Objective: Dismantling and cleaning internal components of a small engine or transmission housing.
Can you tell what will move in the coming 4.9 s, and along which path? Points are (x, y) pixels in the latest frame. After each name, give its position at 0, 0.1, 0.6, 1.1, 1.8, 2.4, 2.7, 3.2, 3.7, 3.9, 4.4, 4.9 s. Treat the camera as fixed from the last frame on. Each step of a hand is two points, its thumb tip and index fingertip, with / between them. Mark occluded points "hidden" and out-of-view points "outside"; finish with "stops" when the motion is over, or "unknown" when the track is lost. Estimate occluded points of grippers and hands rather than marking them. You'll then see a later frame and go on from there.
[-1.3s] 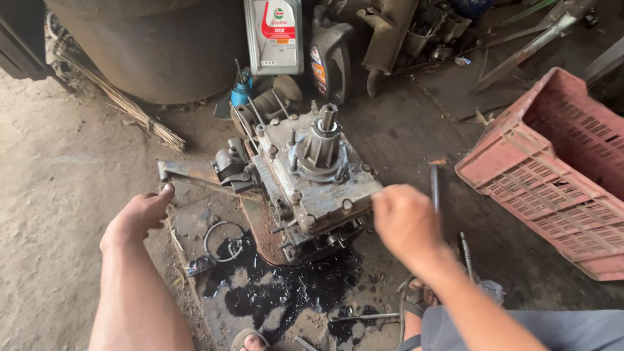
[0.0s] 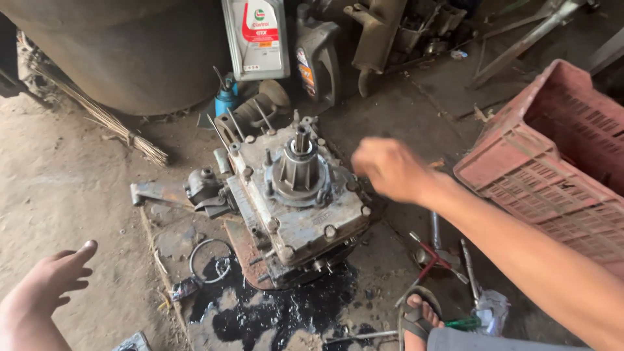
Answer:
left hand: (98, 245)/(89, 259) (99, 246)/(88, 259) (92, 240)/(81, 254) (88, 240)/(70, 255) (92, 242)/(76, 259) (116, 234)/(108, 247) (119, 233)/(111, 246) (120, 231)/(114, 244) (124, 232)/(117, 243) (125, 229)/(118, 242) (124, 229)/(117, 240) (130, 230)/(123, 242)
right hand: (369, 171)/(364, 171) (374, 172)/(367, 173) (368, 162)/(365, 163) (381, 185)/(372, 190) (370, 172)/(370, 173) (350, 143)/(352, 143) (362, 165)/(359, 167) (359, 200)/(359, 198) (359, 199)/(362, 199) (360, 199)/(357, 193) (362, 199)/(359, 207) (358, 202)/(360, 206)

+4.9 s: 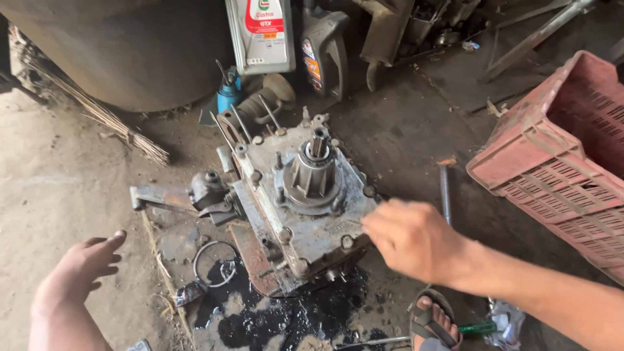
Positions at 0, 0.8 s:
right hand: (373, 211)/(376, 216) (348, 283)/(357, 283)

